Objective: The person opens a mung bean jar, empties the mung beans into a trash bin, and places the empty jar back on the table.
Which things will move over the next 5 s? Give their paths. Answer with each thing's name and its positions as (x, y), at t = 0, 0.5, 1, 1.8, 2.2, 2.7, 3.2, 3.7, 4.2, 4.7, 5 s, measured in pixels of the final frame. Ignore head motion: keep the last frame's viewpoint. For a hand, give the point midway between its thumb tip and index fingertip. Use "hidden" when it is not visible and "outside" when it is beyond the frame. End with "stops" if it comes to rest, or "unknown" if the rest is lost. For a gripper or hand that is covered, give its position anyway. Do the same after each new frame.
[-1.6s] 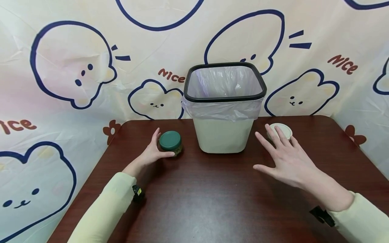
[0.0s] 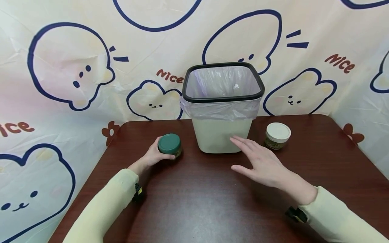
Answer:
clear jar of mung beans: (170, 149) (171, 151) (178, 155) (195, 153) (200, 151) (204, 148) (207, 147) (208, 148) (210, 150) (211, 152) (212, 155)
dark green jar lid: (169, 142) (170, 144) (179, 147) (198, 145) (203, 143) (207, 140) (210, 138) (211, 139) (212, 141) (214, 143) (215, 147)
left hand: (167, 146) (168, 148) (176, 152) (195, 152) (199, 150) (203, 149) (207, 148) (208, 149) (210, 151) (212, 154) (213, 160)
right hand: (227, 153) (226, 145) (214, 140) (202, 139) (201, 140) (203, 139) (204, 137) (203, 139) (204, 141) (205, 144) (205, 147)

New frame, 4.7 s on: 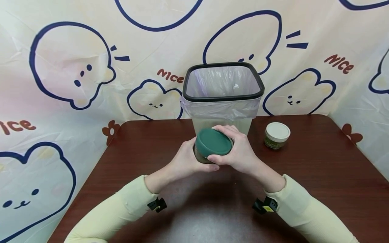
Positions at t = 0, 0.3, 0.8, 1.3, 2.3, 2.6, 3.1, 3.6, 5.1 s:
right hand: (205, 143) (205, 146) (209, 138) (206, 136) (206, 143) (206, 143) (210, 136) stops

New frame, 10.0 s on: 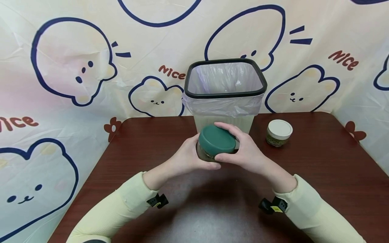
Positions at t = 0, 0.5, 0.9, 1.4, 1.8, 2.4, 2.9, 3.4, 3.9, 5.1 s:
clear jar of mung beans: (214, 148) (214, 149) (214, 146) (213, 147) (213, 149) (210, 151) (205, 149) (198, 148) (195, 147) (192, 147)
dark green jar lid: (218, 139) (217, 141) (217, 138) (217, 139) (218, 142) (224, 138) (241, 137) (241, 148) (233, 163) (233, 178)
left hand: (214, 151) (214, 151) (213, 149) (214, 150) (213, 153) (211, 154) (205, 152) (198, 149) (194, 149) (193, 149)
right hand: (211, 139) (212, 137) (210, 140) (211, 140) (212, 142) (218, 138) (235, 137) (234, 149) (226, 165) (226, 179)

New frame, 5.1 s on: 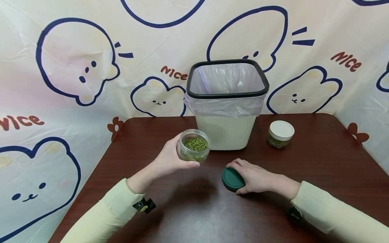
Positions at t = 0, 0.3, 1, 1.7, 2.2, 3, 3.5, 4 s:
clear jar of mung beans: (194, 147) (193, 147) (184, 139) (174, 127) (169, 121) (168, 95) (179, 73) (198, 59)
left hand: (194, 149) (193, 148) (184, 141) (175, 129) (170, 123) (170, 97) (181, 76) (199, 65)
right hand: (227, 180) (226, 178) (222, 147) (234, 96) (228, 100) (232, 101) stops

